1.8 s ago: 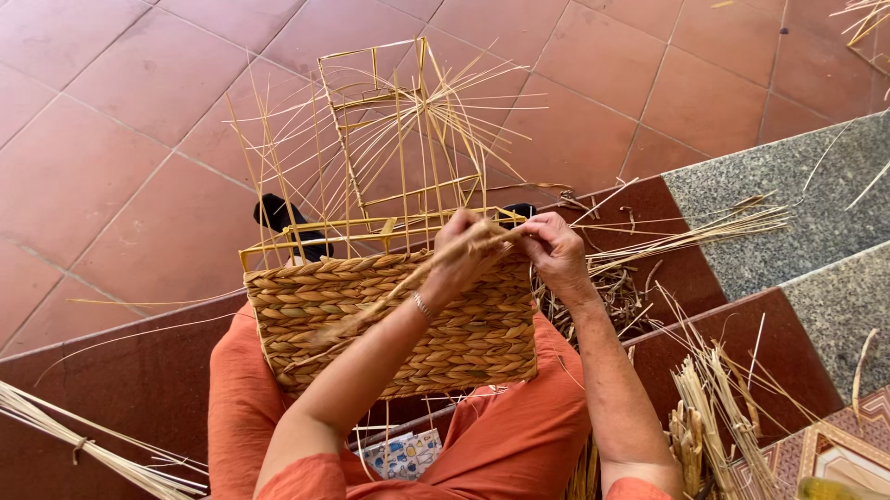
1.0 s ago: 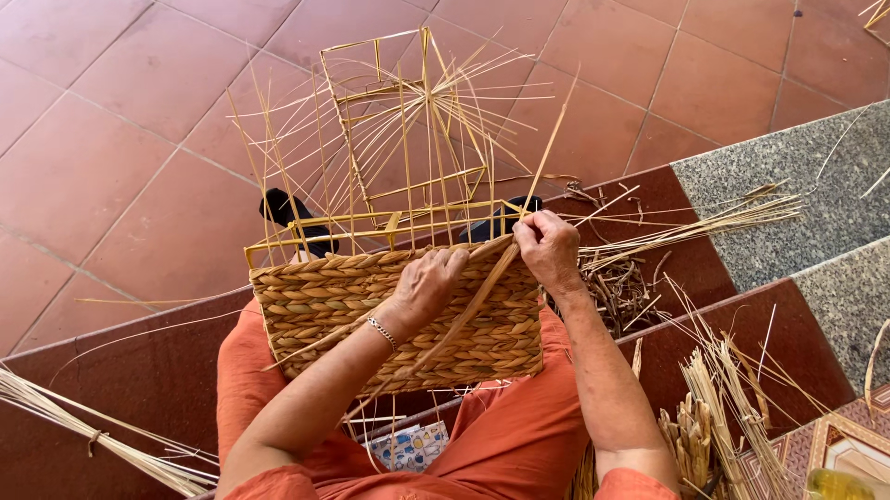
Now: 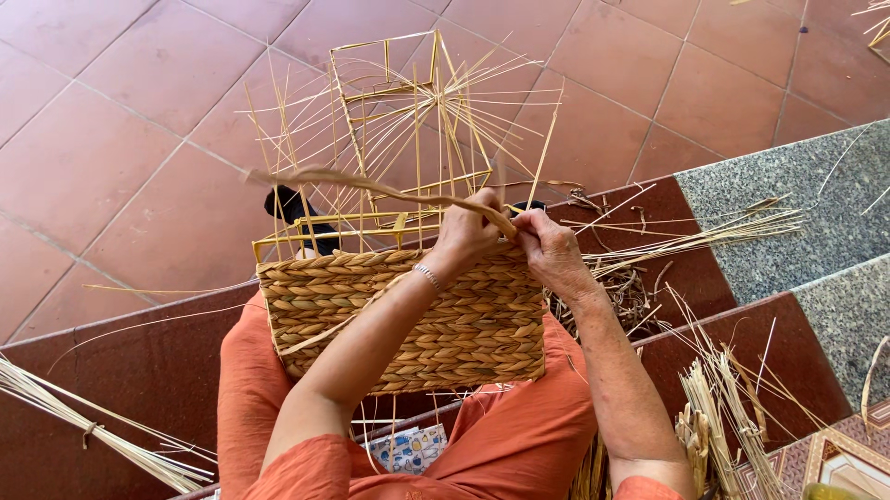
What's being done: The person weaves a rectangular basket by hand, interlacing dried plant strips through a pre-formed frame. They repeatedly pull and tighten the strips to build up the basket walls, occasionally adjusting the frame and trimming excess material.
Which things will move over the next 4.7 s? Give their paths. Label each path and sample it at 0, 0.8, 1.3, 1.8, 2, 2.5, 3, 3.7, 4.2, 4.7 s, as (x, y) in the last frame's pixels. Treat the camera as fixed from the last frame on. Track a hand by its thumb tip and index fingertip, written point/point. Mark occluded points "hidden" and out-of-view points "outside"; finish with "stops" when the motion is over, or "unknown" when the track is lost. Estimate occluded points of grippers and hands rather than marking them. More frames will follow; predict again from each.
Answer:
dried plant weaving strip: (389, 190) (411, 288) (390, 316) (351, 216) (346, 203) (373, 248) (376, 294) (379, 210) (389, 223) (484, 130)
left hand: (507, 215)/(494, 212) (449, 281)/(456, 251) (445, 236)/(453, 232) (488, 222)/(479, 219) (478, 252)/(483, 254) (429, 241)/(439, 226) (456, 293)/(460, 244) (466, 217)/(451, 207) (474, 263)/(472, 258) (419, 261)/(416, 265)
right hand: (518, 228)/(514, 222) (499, 221)/(507, 213) (494, 249)/(488, 230) (497, 232)/(492, 224) (491, 232)/(488, 221) (483, 233)/(489, 234) (477, 223)/(488, 214) (480, 236)/(473, 224) (470, 231)/(469, 232) (467, 223)/(470, 231)

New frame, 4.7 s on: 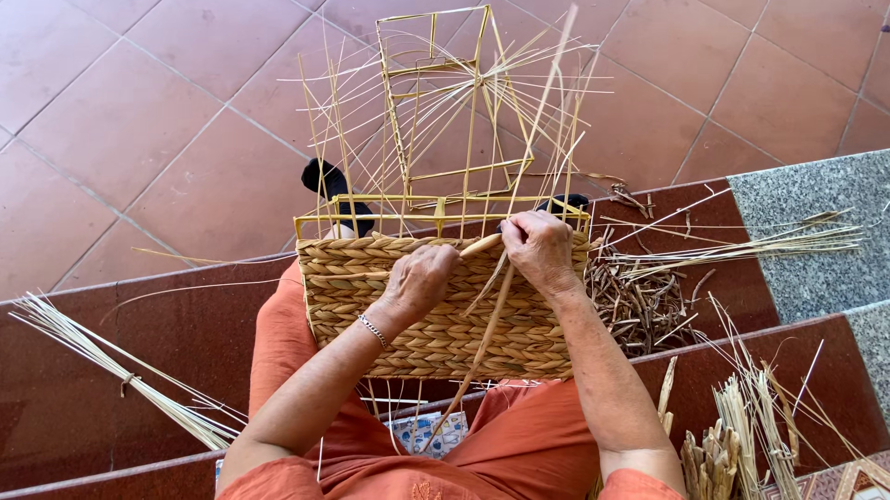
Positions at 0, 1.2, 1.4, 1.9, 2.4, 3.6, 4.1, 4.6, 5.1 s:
rectangular woven basket on yellow frame: (441, 301) (442, 300) (446, 302) (447, 302) (435, 302) (452, 304) (444, 301) (437, 299) (459, 279)
dried plant weaving strip: (535, 125) (453, 169) (397, 159) (389, 229) (385, 263) (429, 199) (427, 234) (416, 241) hidden
left hand: (453, 255)/(449, 258) (486, 215)/(483, 213) (465, 228)/(474, 241) (440, 234)/(446, 227) (447, 249)/(435, 239) (465, 217)/(463, 217) (412, 246)/(412, 230) (405, 242)/(392, 238) (422, 222)/(404, 230)
right hand: (506, 220)/(509, 229) (498, 231)/(492, 221) (493, 230)/(489, 222) (488, 234)/(490, 233) (490, 224)/(490, 229) (485, 232)/(482, 225) (460, 243)/(462, 235) (547, 237)/(547, 231) (708, 426)/(707, 420)

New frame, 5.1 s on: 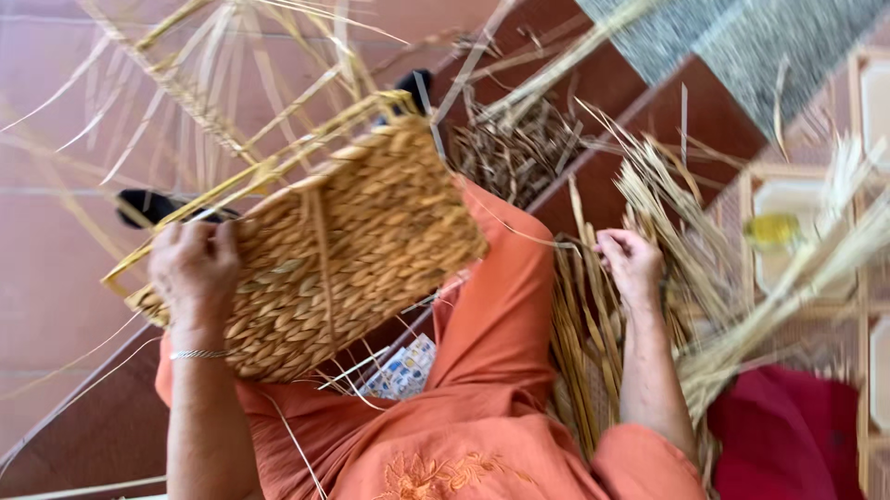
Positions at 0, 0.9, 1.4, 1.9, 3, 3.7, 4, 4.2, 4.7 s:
rectangular woven basket on yellow frame: (313, 253) (306, 250) (265, 283) (248, 284) (245, 280) (236, 291) (267, 280) (274, 279) (295, 270)
long dried plant strip: hidden (557, 268) (358, 334) outside (141, 284) (131, 293) (173, 293) (181, 306) (188, 296)
left hand: (229, 223)/(217, 242) (215, 234)/(200, 239) (226, 283)/(258, 272) outside (296, 276)/(252, 251) (220, 254)/(209, 227) (247, 217)/(248, 219) (256, 215)/(260, 222) (252, 202)/(256, 215)
right hand: (602, 240)/(600, 235) (552, 243)/(551, 239) (323, 292)/(311, 283) (244, 196)/(243, 186) (234, 181)/(230, 176) (234, 206)/(229, 194) (232, 202)/(229, 187) (239, 207)/(225, 195) (292, 211)/(269, 195)

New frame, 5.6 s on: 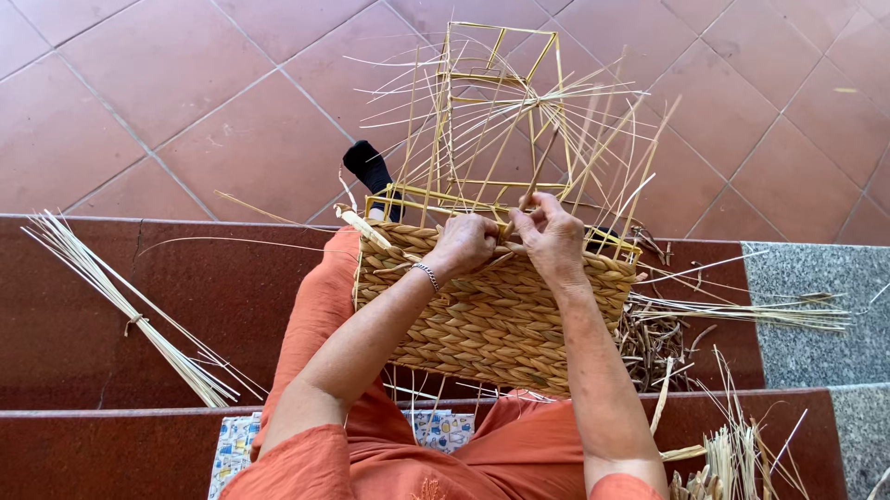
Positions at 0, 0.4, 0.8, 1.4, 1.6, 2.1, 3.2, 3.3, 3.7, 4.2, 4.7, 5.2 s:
rectangular woven basket on yellow frame: (491, 303) (495, 297) (507, 302) (512, 297) (506, 293) (509, 303) (505, 304) (505, 303) (506, 305) (503, 299) stops
long dried plant strip: hidden hidden hidden hidden hidden hidden hidden hidden hidden (659, 422) (664, 368) (396, 270)
left hand: (493, 236)/(504, 237) (506, 235)/(494, 235) (506, 237)/(499, 238) (495, 229)/(491, 227) (489, 226)/(485, 218) (510, 256)/(492, 247) (460, 247)/(462, 230) (458, 254)/(457, 247) (441, 239)/(428, 239) (444, 236)/(443, 238) (562, 335)/(567, 320) (266, 166)/(280, 167)
right hand: (518, 214)/(528, 200) (513, 239)/(513, 233) (522, 239)/(525, 233) (519, 231)/(529, 231) (526, 231)/(534, 232) (522, 244)/(529, 238) (515, 237)/(516, 233) (510, 237)/(514, 235) (560, 265)/(566, 259) (663, 413)/(672, 417) (661, 383)/(670, 382) (534, 322)/(531, 314)

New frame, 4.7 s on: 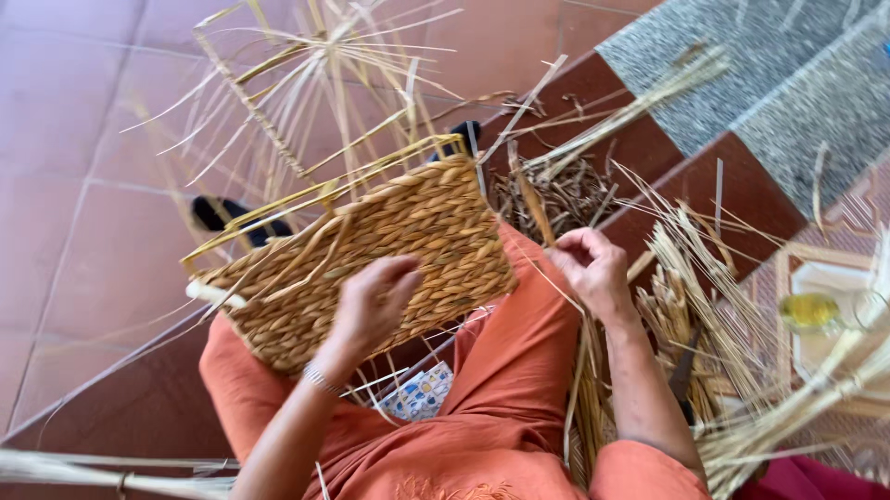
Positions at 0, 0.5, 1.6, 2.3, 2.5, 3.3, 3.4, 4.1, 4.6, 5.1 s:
rectangular woven basket on yellow frame: (364, 264) (364, 264) (367, 269) (367, 274) (373, 268) (374, 269) (371, 271) (384, 267) (382, 263) (385, 260)
long dried plant strip: (549, 239) (197, 329) (240, 269) (222, 252) (186, 223) (197, 256) (210, 269) (204, 278) (212, 331) (150, 329)
left hand: (416, 278)/(415, 261) outside (319, 242)/(301, 233) (248, 240)/(223, 246) (232, 248)/(224, 232) (262, 221)/(278, 225) (264, 244)/(284, 240) (270, 266)/(262, 256) (256, 302)/(250, 305) (124, 340)/(102, 330)
right hand: (553, 255)/(561, 248) (386, 282)/(382, 276) (323, 209)/(319, 206) (330, 232)/(313, 221) (322, 215)/(318, 206) (325, 211)/(320, 204) (318, 212)/(311, 204) (312, 218)/(316, 219) (310, 219)/(320, 213) (316, 204)/(326, 194)

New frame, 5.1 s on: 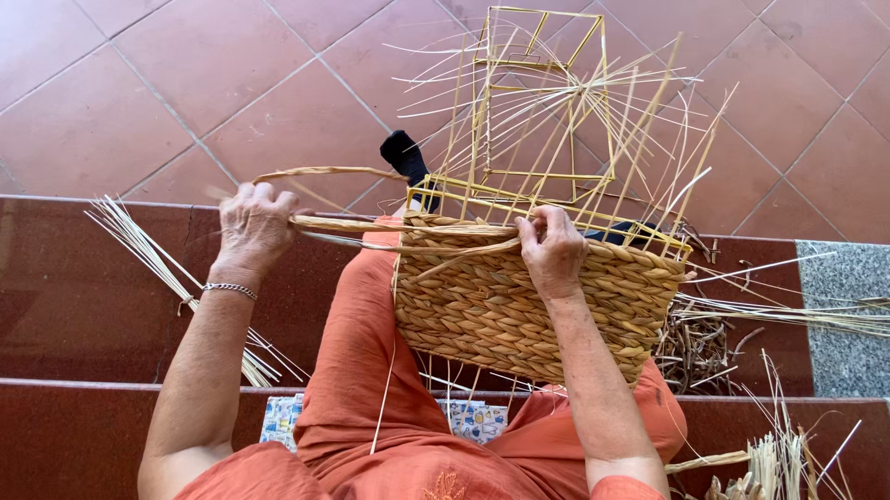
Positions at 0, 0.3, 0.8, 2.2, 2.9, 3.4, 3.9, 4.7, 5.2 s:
long dried plant strip: (334, 225) (401, 228) (398, 225) (439, 157) (457, 164) (443, 205) (386, 204) (388, 215) (413, 192)
left hand: (303, 217)/(295, 199) (445, 279)/(444, 227) (379, 205)/(395, 211) (400, 206)/(403, 214) (517, 198)/(510, 196) (467, 224)/(496, 237) (449, 228)/(437, 222) (439, 241)/(427, 248) (473, 226)/(480, 206)
right hand: (521, 217)/(536, 215) (513, 217)/(511, 215) (512, 234)/(505, 228) (524, 215)/(523, 213) (526, 223)/(523, 219) (510, 221)/(513, 210) (511, 216)/(517, 218) (507, 249)/(495, 221) (510, 223)/(509, 221)

